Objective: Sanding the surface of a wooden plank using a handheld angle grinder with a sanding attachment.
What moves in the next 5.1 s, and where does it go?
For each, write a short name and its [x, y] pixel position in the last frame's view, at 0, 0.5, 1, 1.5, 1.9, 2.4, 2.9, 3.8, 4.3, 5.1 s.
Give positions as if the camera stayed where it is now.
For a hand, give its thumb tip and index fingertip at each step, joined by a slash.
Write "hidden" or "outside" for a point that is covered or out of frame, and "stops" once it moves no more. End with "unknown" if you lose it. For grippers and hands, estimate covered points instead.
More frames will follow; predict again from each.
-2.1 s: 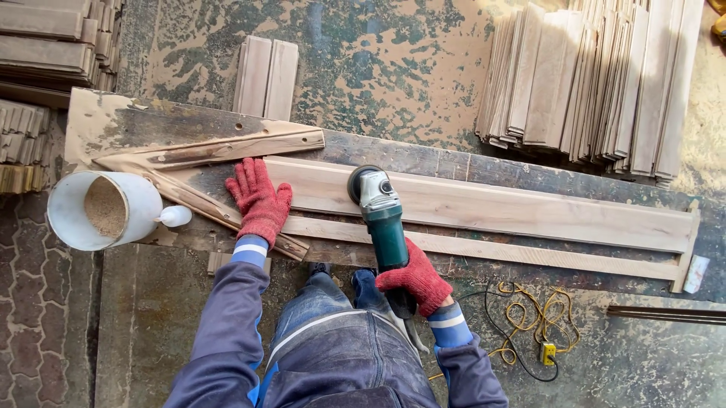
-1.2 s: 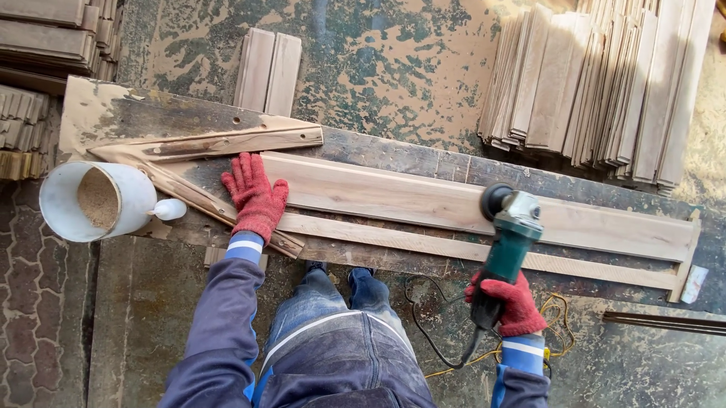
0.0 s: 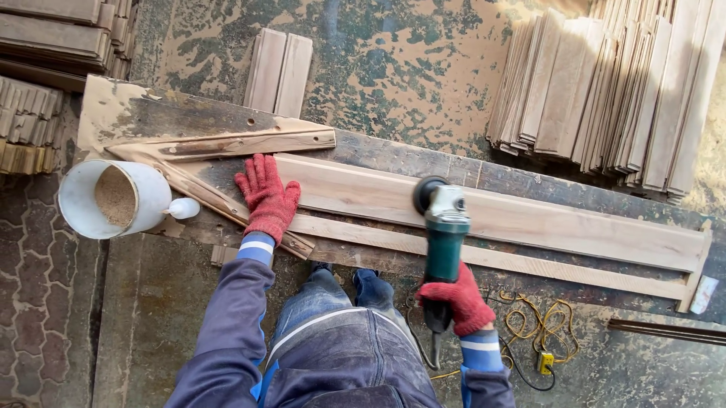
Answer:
teal angle grinder with sanding disc: [444, 246] [404, 239] [527, 266] [401, 257] [381, 256] [389, 261] [400, 249] [523, 275] [386, 249] [423, 262]
right hand: [417, 295]/[430, 268] [386, 296]/[399, 257] [500, 303]/[497, 285] [384, 310]/[393, 276] [363, 311]/[376, 273] [362, 313]/[381, 280] [376, 303]/[394, 266] [497, 309]/[495, 291] [378, 305]/[385, 264] [399, 310]/[409, 284]

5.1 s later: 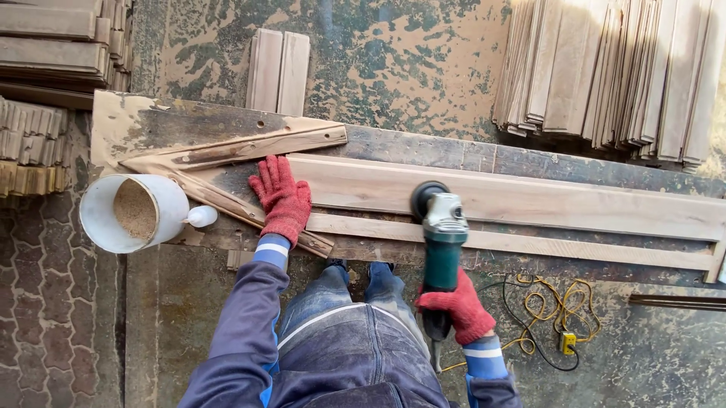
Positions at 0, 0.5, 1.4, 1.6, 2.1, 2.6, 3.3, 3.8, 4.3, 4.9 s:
teal angle grinder with sanding disc: [442, 254] [400, 225] [571, 251] [503, 240] [440, 232] [520, 258] [410, 221] [588, 277] [635, 342] [696, 374]
left hand: [302, 184]/[282, 159] [301, 183]/[278, 156] [295, 187]/[272, 157] [294, 183]/[272, 155] [298, 179]/[272, 150] [297, 177]/[276, 150] [294, 176]/[269, 147] [297, 177]/[268, 145] [621, 330]/[616, 329] [720, 379]/[705, 376]
right hand: [423, 304]/[430, 276] [382, 281]/[395, 242] [544, 285]/[547, 272] [484, 289]/[492, 257] [430, 294]/[434, 253] [499, 300]/[497, 278] [406, 282]/[409, 238] [559, 306]/[559, 289] [630, 392]/[614, 349] outside/[650, 361]

